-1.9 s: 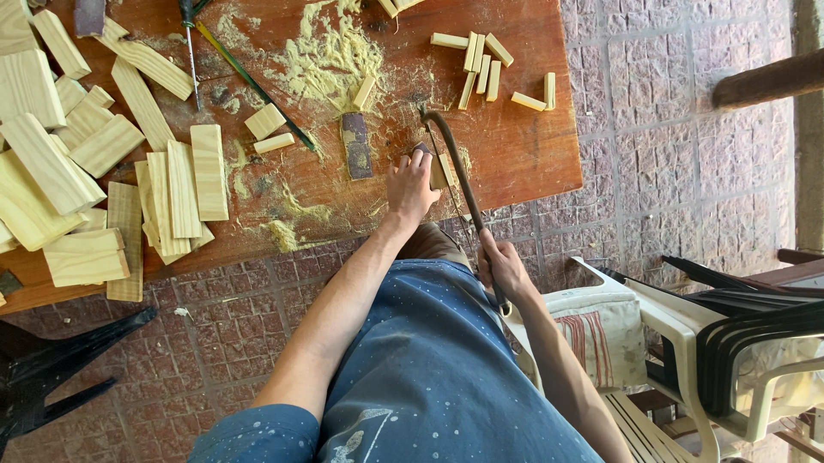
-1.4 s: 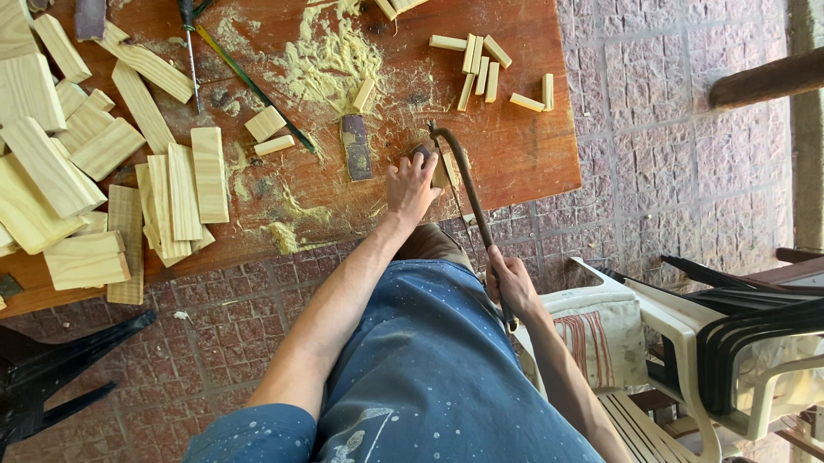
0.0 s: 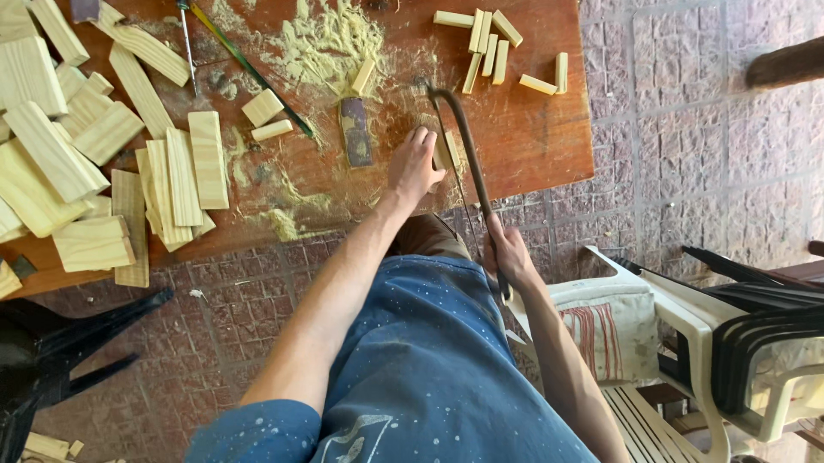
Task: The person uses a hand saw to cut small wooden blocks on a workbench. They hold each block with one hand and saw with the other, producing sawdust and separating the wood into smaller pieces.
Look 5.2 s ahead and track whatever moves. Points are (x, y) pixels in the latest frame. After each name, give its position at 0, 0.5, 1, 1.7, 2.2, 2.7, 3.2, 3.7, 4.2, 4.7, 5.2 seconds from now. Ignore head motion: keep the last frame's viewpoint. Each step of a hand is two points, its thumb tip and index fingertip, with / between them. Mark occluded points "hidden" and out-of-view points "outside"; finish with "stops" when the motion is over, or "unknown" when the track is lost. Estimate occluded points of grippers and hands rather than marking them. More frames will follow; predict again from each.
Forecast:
hacksaw with brown metal frame: (480, 189) (472, 164) (474, 167) (482, 204) (516, 168) (481, 167) (474, 167) (475, 166) (470, 149) (475, 188) (476, 132)
left hand: (441, 171)/(434, 140) (440, 172)/(435, 138) (440, 171)/(434, 139) (441, 172)/(435, 139) (446, 178)/(434, 140) (418, 107)/(417, 98) (416, 117)/(416, 114) stops
right hand: (491, 214)/(487, 263) (483, 192)/(477, 243) (487, 196)/(481, 245) (496, 233)/(491, 279) (528, 222)/(516, 268) (488, 206)/(482, 247) (484, 204)/(481, 247) (482, 203)/(475, 246) (476, 193)/(467, 239) (479, 227)/(473, 266) (476, 168)/(467, 208)

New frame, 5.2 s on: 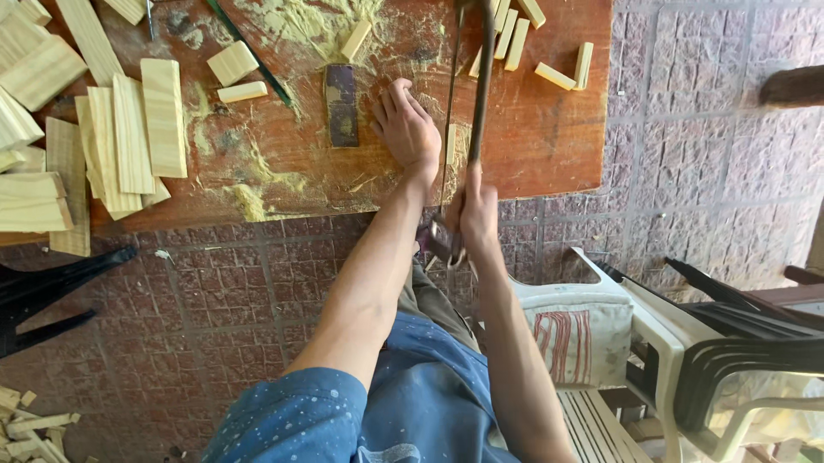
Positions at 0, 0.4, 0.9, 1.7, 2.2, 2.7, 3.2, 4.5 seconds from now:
hacksaw with brown metal frame: (479, 122) (478, 128) (464, 135) (467, 142) (472, 184) (464, 193) (470, 142) (464, 117)
right hand: (474, 164)/(457, 209) (475, 165)/(460, 212) (463, 187)/(450, 238) (472, 185)/(451, 240) (474, 223)/(458, 275) (467, 232)/(455, 284) (473, 184)/(451, 238) (465, 149)/(448, 209)

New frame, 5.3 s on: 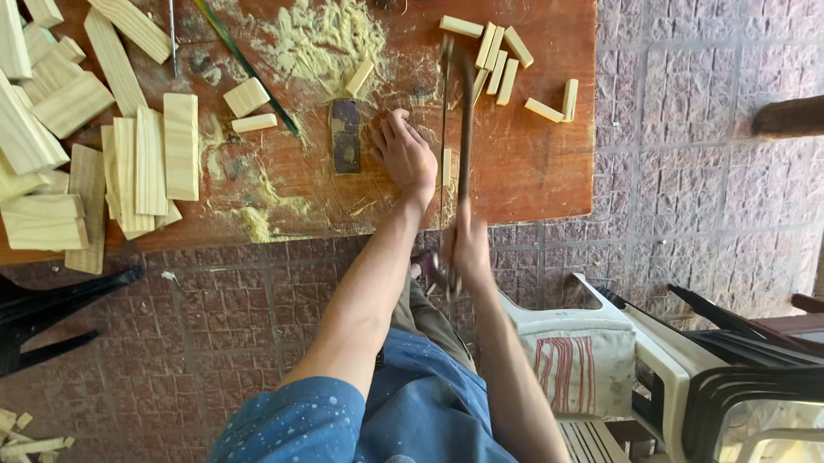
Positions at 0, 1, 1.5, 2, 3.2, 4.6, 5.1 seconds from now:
hacksaw with brown metal frame: (465, 162) (480, 151) (515, 220) (509, 222) (483, 231) (456, 228) (452, 227)
small pale wooden block: (443, 166) (441, 167) (439, 169) (441, 159) (419, 182) (428, 194) (433, 197)
left hand: (403, 122)/(407, 117) (403, 122)/(406, 116) (435, 132)/(428, 126) (433, 169)/(434, 153) (428, 208)/(412, 158) (428, 216)/(419, 179) (406, 154)/(409, 149)
right hand: (468, 198)/(450, 248) (479, 185)/(464, 235) (503, 261)/(497, 297) (497, 274)/(496, 307) (485, 280)/(476, 312) (466, 259)/(457, 298) (459, 259)/(451, 303)

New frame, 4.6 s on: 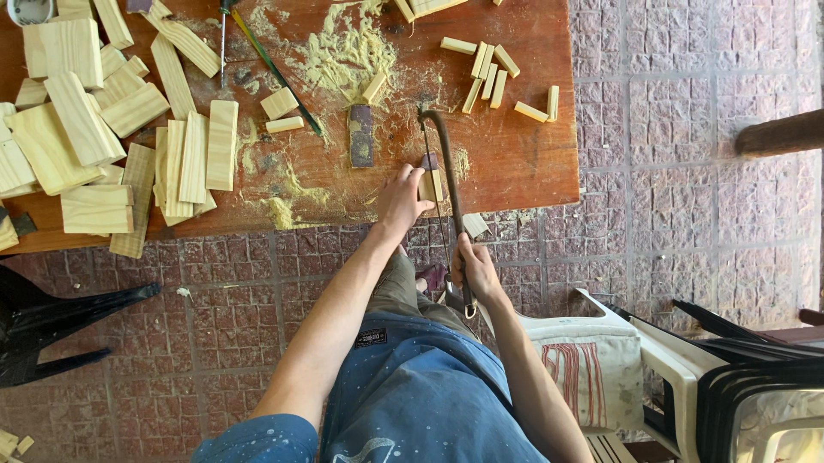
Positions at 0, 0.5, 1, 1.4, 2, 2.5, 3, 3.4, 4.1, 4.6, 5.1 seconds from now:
hacksaw with brown metal frame: (455, 206) (451, 205) (456, 197) (452, 199) (452, 199) (445, 192) (472, 243) (521, 243) (504, 229) (497, 214) (488, 211)
small pale wooden block: (430, 186) (435, 187) (434, 187) (433, 188) (435, 188) (433, 187) (435, 187) (430, 184) (425, 165) (434, 156) (431, 166)
left hand: (430, 206)/(422, 174) (410, 149)/(412, 147) (407, 150)/(413, 148) (407, 152)/(413, 147) (408, 154)/(413, 148) (408, 153)/(413, 146) (409, 152)/(413, 146) (440, 175)/(424, 156) (419, 171)/(422, 157) (429, 163)/(427, 154) (430, 174)/(423, 149)
right hand: (464, 232)/(457, 269) (458, 233)/(452, 273) (462, 229)/(452, 267) (459, 229)/(450, 268) (457, 227)/(449, 266) (450, 219)/(443, 260) (473, 278)/(472, 315) (507, 293)/(507, 326) (504, 284)/(512, 317) (495, 270)/(501, 303) (482, 256)/(495, 289)

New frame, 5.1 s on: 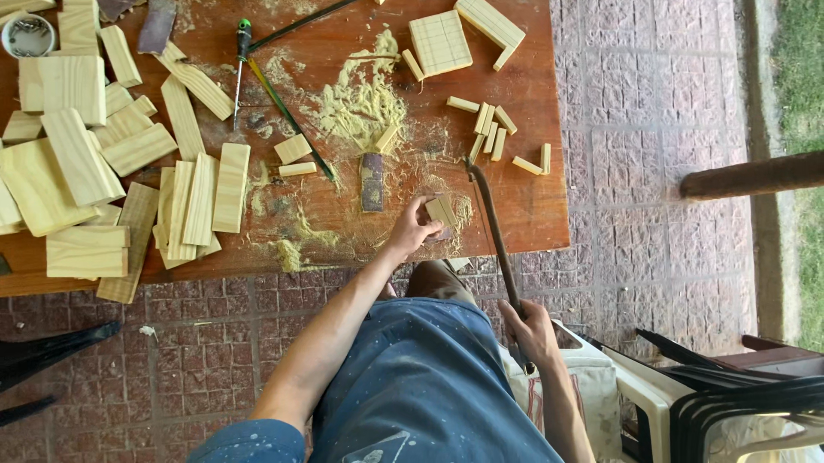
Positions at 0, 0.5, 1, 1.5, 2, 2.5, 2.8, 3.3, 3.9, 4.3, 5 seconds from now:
hacksaw with brown metal frame: (502, 260) (500, 252) (493, 243) (489, 228) (486, 229) (485, 230) (481, 218) (476, 227) (477, 228) (475, 224) (476, 195)
small pale wooden block: (439, 212) (444, 216) (446, 212) (456, 211) (458, 216) (460, 216) (455, 207) (452, 216) (445, 214) (453, 214) (455, 214)
purple sandpaper piece: (440, 228) (440, 228) (440, 228) (440, 228) (452, 197) (445, 201) (447, 212) (426, 185) (443, 228) (448, 229) hidden
left hand: (439, 220)/(430, 196) (438, 224)/(436, 202) (441, 216)/(443, 196) (442, 215)/(443, 200) (448, 218)/(451, 202) (450, 216)/(445, 204) (444, 209)/(439, 196) (437, 215)/(437, 206) (429, 213)/(438, 200) (427, 180)/(433, 173) (431, 184)/(440, 176)
right hand: (498, 302)/(511, 334) (500, 293)/(498, 325) (498, 278)/(494, 311) (497, 263)/(494, 303) (491, 261)/(487, 298) (491, 262)/(488, 295) (485, 249)/(482, 287) (480, 256)/(479, 291) (481, 255)/(477, 286) (479, 251)/(475, 286) (479, 221)/(468, 266)

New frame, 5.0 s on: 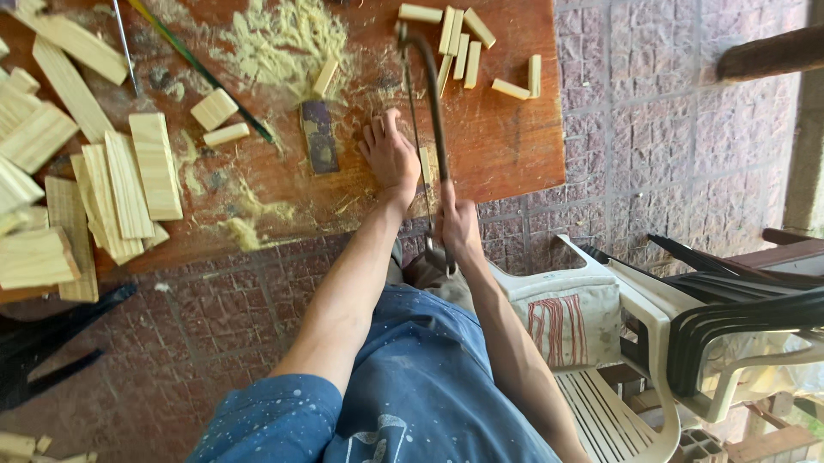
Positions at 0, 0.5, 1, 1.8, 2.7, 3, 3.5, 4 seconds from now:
hacksaw with brown metal frame: (440, 148) (437, 190) (453, 207) (447, 185) (453, 217) (435, 204) stops
left hand: (392, 129)/(401, 118) (393, 130)/(398, 122) (391, 130)/(399, 132) (392, 131)/(400, 133) (396, 132)/(402, 135) (394, 134)/(407, 136) (394, 138)/(404, 142) (393, 125)/(399, 121)
right hand: (445, 181)/(437, 233) (443, 224)/(441, 260) (458, 259)/(452, 263) (456, 223)/(447, 258) (462, 257)/(456, 292) (447, 247)/(442, 284) stops

